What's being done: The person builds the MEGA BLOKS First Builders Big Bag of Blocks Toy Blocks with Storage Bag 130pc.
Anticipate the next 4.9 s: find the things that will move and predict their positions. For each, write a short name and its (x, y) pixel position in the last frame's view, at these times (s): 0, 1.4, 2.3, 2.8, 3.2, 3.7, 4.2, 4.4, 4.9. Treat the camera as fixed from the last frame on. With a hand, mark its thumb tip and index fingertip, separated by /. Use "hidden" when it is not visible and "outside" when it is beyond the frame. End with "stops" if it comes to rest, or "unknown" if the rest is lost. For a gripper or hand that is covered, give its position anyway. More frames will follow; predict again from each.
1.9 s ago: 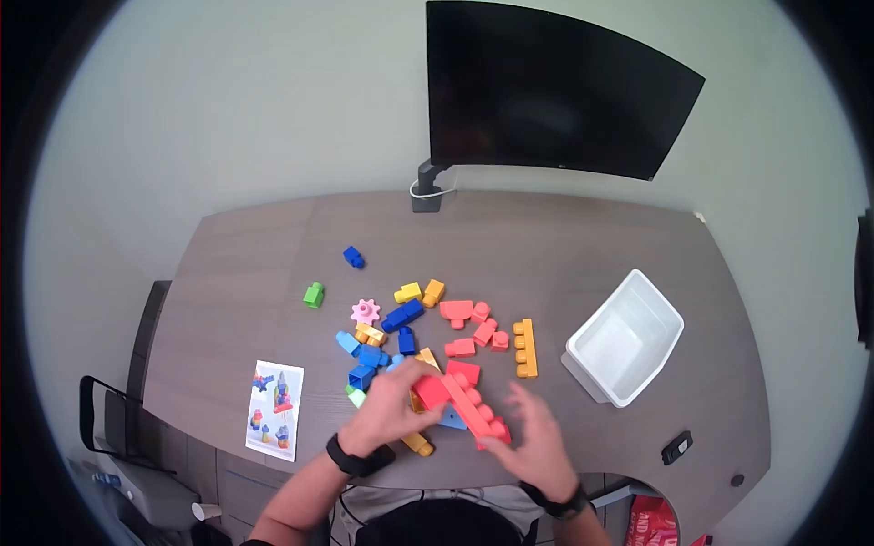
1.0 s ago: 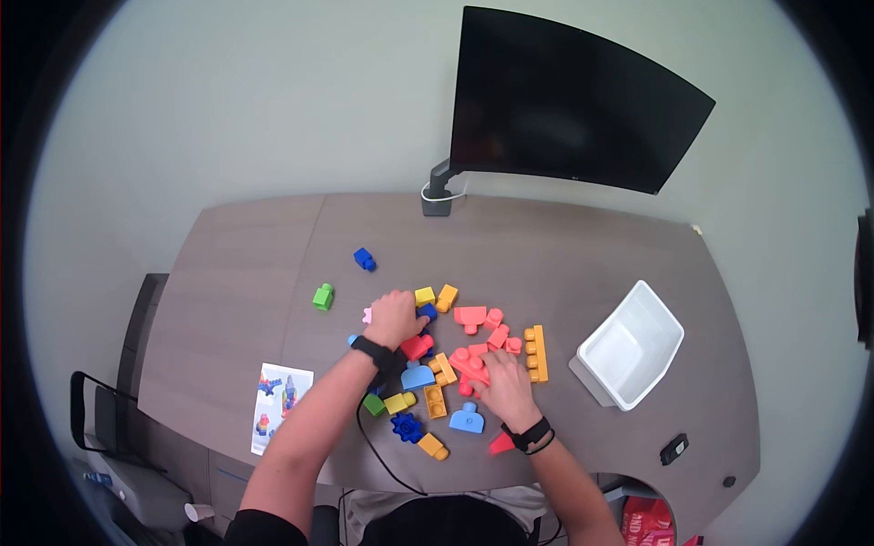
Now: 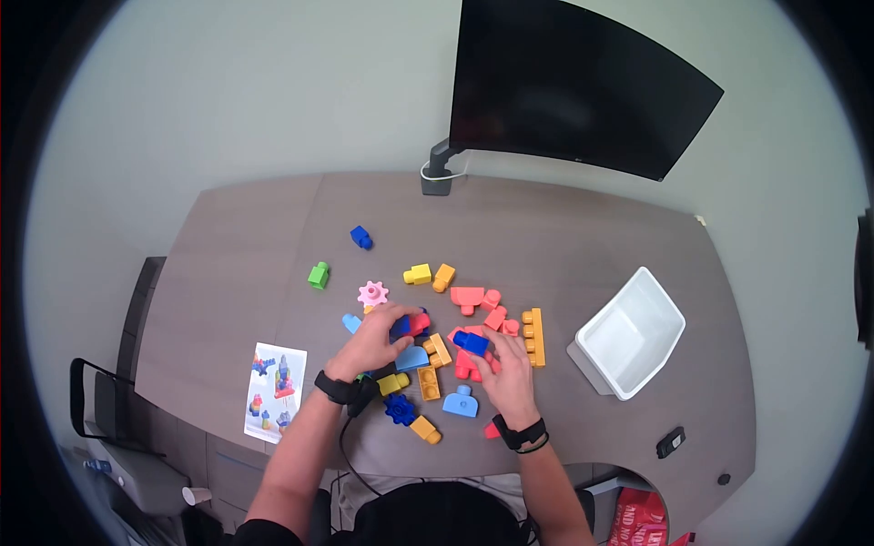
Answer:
long coral four-stud block: (470, 359) (531, 382) (554, 386) stops
red sloped block: (490, 431) (490, 431) (404, 445) (390, 444) (402, 450) (406, 448) (376, 447) stops
red sloped block: (419, 322) (419, 322) (419, 322) (419, 322) (419, 322) (419, 322) (419, 322) (419, 322) (392, 342)
red two-stud block: (473, 362) (473, 362) (468, 365) (486, 384) (489, 388) (451, 439) (409, 443) stops
dark blue single block: (471, 343) (501, 342) stops
dark blue single block: (400, 326) (439, 319) stops
left hand: (408, 340)/(419, 310) (441, 451)/(445, 411) (416, 455)/(406, 417) (396, 453)/(389, 432) (417, 456)/(403, 436) (419, 460)/(414, 432) (396, 456)/(397, 436) stops
right hand: (479, 357)/(484, 333) (542, 400)/(553, 389) (481, 378)/(474, 347) (508, 419)/(513, 388) (495, 404)/(488, 366) (439, 453)/(473, 433) (411, 416)/(420, 390) (406, 316)/(421, 304) (416, 348)/(430, 334)

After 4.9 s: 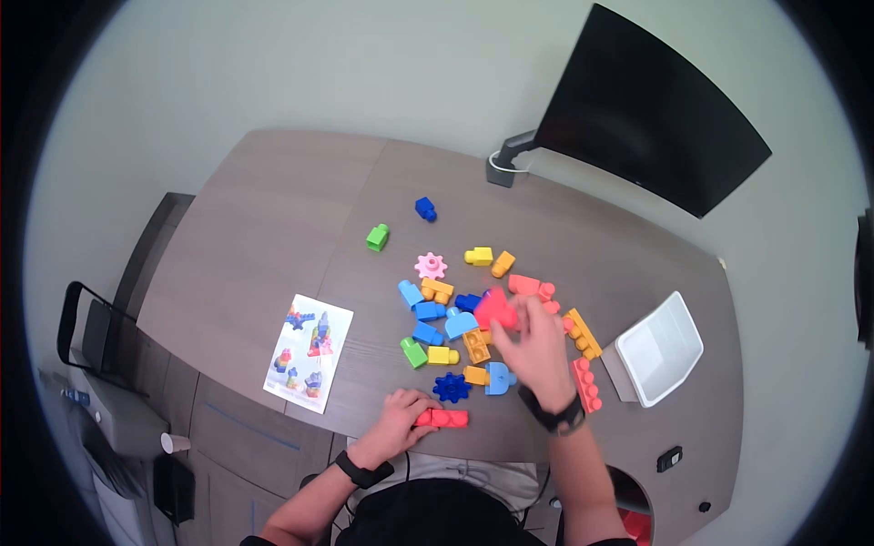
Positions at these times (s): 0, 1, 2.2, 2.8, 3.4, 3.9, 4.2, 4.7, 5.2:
long coral four-stud block: (587, 385) (587, 385) (480, 423) (477, 423) stops
red sloped block: (423, 418) (455, 425) (450, 422) (445, 420) (443, 416) (438, 420) (433, 419) stops
red sloped block: (494, 310) (503, 429) hidden hidden hidden hidden (512, 428) stops
red two-stud block: (449, 419) (477, 426) hidden hidden hidden hidden hidden hidden hidden
left hand: (436, 431)/(439, 409) (466, 440)/(472, 417) (463, 436)/(469, 410) (458, 432)/(461, 412) (456, 429)/(460, 409) (441, 431)/(454, 411) stops
right hand: (494, 323)/(509, 312) (492, 438)/(508, 424) (503, 439)/(506, 418) (497, 437)/(500, 418) (491, 435)/(497, 414) (494, 434)/(498, 413) stops

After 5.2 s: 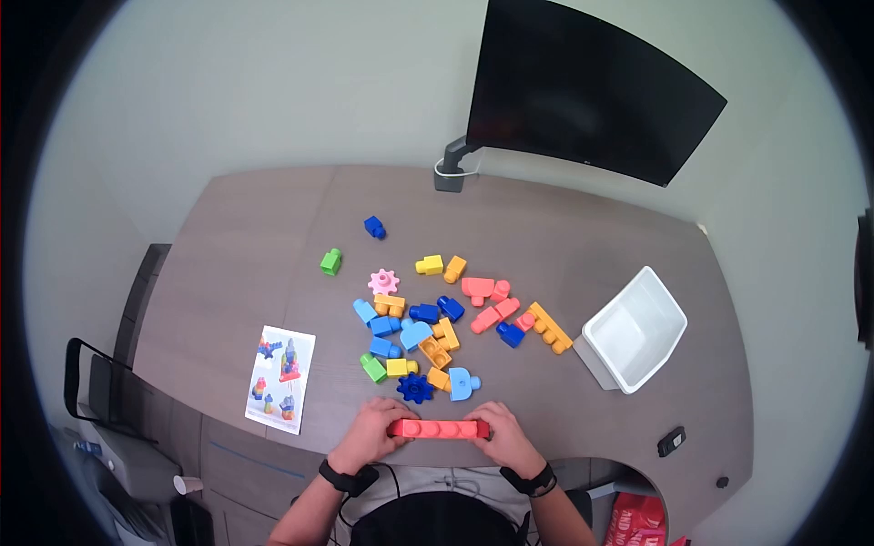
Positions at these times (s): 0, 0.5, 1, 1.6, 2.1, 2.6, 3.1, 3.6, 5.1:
long coral four-stud block: (440, 429) (440, 430) (440, 429) (413, 418) (339, 410) (328, 404) stops
long orange four-stud block: (549, 328) (549, 328) (549, 328) (549, 328) (546, 324) (552, 366) (505, 402) stops
red sloped block: (482, 429) (482, 429) (482, 429) (456, 428) (382, 422) stops
coral single block: (524, 321) (524, 321) (524, 321) (524, 321) (524, 321) (524, 321) (524, 321) (547, 325) (521, 413)
left hand: (407, 438)/(416, 421) (406, 438)/(416, 420) (407, 437)/(416, 418) (379, 419)/(389, 401) (309, 410)/(318, 391) (298, 400)/(305, 374) (430, 428)/(436, 408) (490, 335)/(476, 310) (498, 294)/(507, 280)
right hand: (472, 439)/(468, 420) (471, 438)/(468, 420) (472, 437)/(468, 419) (448, 442)/(455, 415) (534, 367)/(552, 339) (541, 391)/(559, 377) (517, 410)/(519, 392) (538, 327)/(551, 322) (513, 322)/(515, 302)

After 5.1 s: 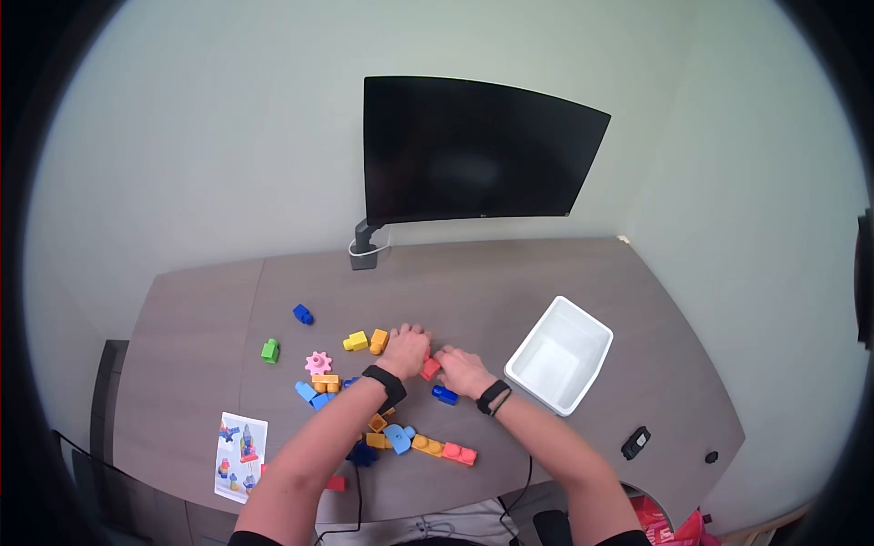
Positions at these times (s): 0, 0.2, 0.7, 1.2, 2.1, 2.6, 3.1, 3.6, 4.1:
coral single block: (467, 456) (467, 456) (464, 457) (462, 457) (424, 483) (445, 471) (468, 458) hidden hidden
coral single block: (452, 450) (452, 450) (450, 452) (448, 453) (411, 484) (432, 472) (453, 459) hidden hidden
coral single block: (430, 369) (431, 374) (440, 439) (432, 447) (391, 484) (415, 471) (435, 459) stops
coral single block: hidden hidden (420, 436) hidden hidden (396, 472) (419, 460) stops
orange two-stud block: (372, 418) (372, 418) (372, 418) (372, 418) (372, 418) (372, 418) (379, 423) (456, 470) (455, 465)
left hand: (421, 356)/(426, 341) (418, 361)/(423, 353) (417, 445)/(428, 429) (431, 457)/(438, 435) (392, 496)/(392, 479) (355, 465)/(348, 449) (374, 432)/(379, 413) (446, 468)/(452, 457) (389, 413)/(381, 389)
right hand: (439, 378)/(438, 359) (440, 378)/(441, 366) (442, 447)/(442, 434) (448, 459)/(450, 444) (407, 495)/(403, 476) (417, 483)/(414, 464) (446, 468)/(456, 440) (451, 483)/(457, 443) (458, 480)/(459, 450)

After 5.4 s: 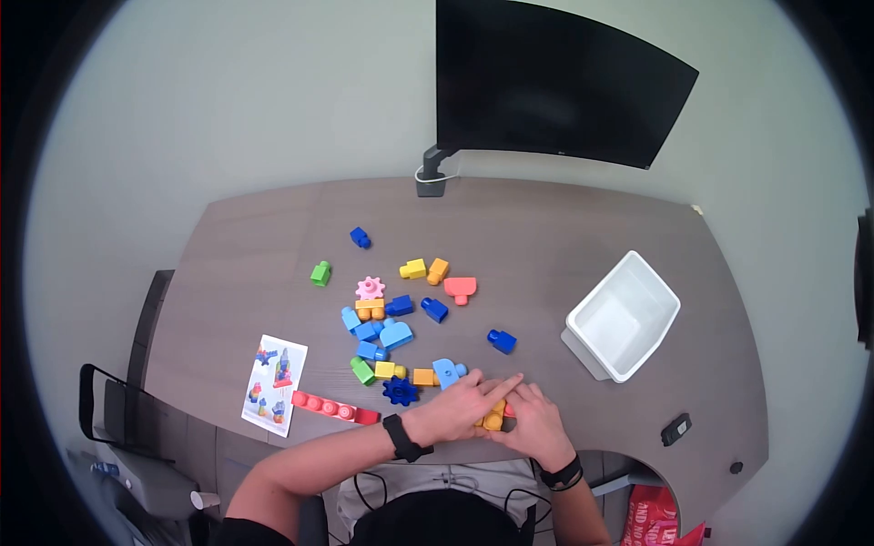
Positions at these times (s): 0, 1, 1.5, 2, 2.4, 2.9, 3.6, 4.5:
long coral four-stud block: (325, 405) (325, 405) (325, 405) (325, 407) (377, 429) (419, 439) (409, 434) (437, 434)
red sloped block: (367, 416) (367, 416) (367, 416) (368, 417) (424, 435) hidden hidden (478, 433)
coral single block: (509, 409) (512, 409) (513, 405) (513, 401) (513, 398) hidden hidden (466, 415)
coral single block: (462, 403) (462, 403) (461, 400) (456, 396) (459, 385) (420, 407) hidden (415, 409)
orange two-stud block: (494, 415) (494, 414) (493, 418) (489, 415) (491, 405) (448, 434) stops
orange two-stud block: (430, 334) (430, 334) (474, 405) (474, 405) (479, 391) (433, 420) (428, 429) (428, 421)
orange two-stud block: (370, 308) (439, 321) (495, 402) (497, 394) (498, 389) (451, 417) hidden (450, 414)
left hand: (488, 436)/(520, 375) (429, 310)/(423, 280) (453, 398)/(455, 387) (316, 411)/(302, 368) (364, 437)/(363, 401) (422, 447)/(414, 395) (434, 451)/(432, 408) (427, 382)/(418, 364)
right hand: (485, 434)/(498, 391) (498, 417)/(521, 383) (501, 409)/(497, 391) (494, 409)/(488, 388) (497, 396)/(497, 378) (455, 426)/(449, 407) (445, 447)/(444, 413) (460, 404)/(469, 365)

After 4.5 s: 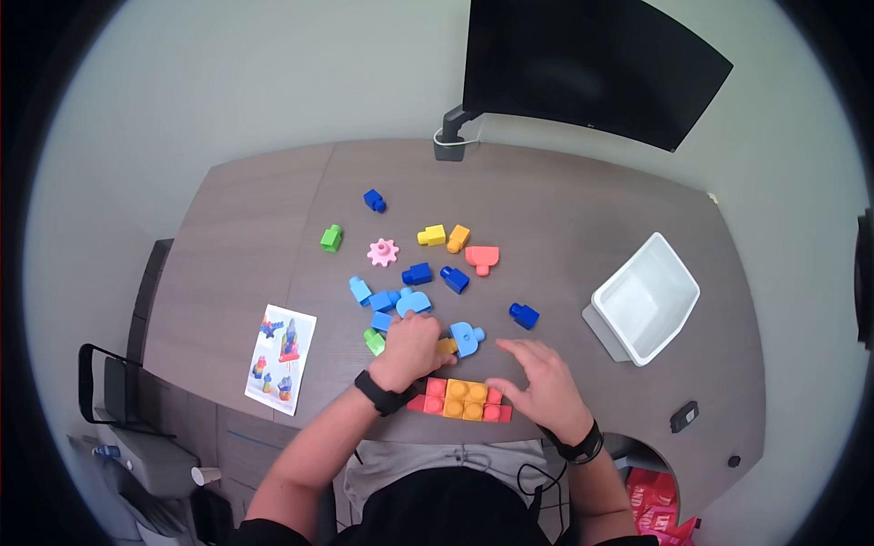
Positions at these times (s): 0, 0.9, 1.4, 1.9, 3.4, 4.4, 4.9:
orange single block: (445, 347) (394, 365) (438, 385) (440, 393) hidden hidden hidden
orange single block: (457, 238) (453, 252) (509, 394) (501, 399) (498, 400) hidden hidden
yellow single block: (406, 343) (406, 343) (406, 343) (406, 343) (432, 386) (442, 396) (442, 396)
yellow single block: (433, 235) (433, 235) (433, 235) (433, 235) (499, 331) (508, 399) hidden
green single block: (374, 341) (374, 341) (374, 341) (374, 341) (374, 341) (371, 350) (473, 364)
left hand: (447, 357)/(437, 337) (396, 381)/(390, 349) (437, 401)/(438, 373) (438, 413)/(443, 381) (423, 401)/(445, 372) (372, 360)/(377, 327) (460, 354)/(456, 351)
right hand: (488, 384)/(499, 342) (461, 250)/(456, 240) (505, 406)/(509, 383) (500, 411)/(500, 390) (505, 343)/(495, 315) (526, 403)/(536, 360) (465, 391)/(468, 358)

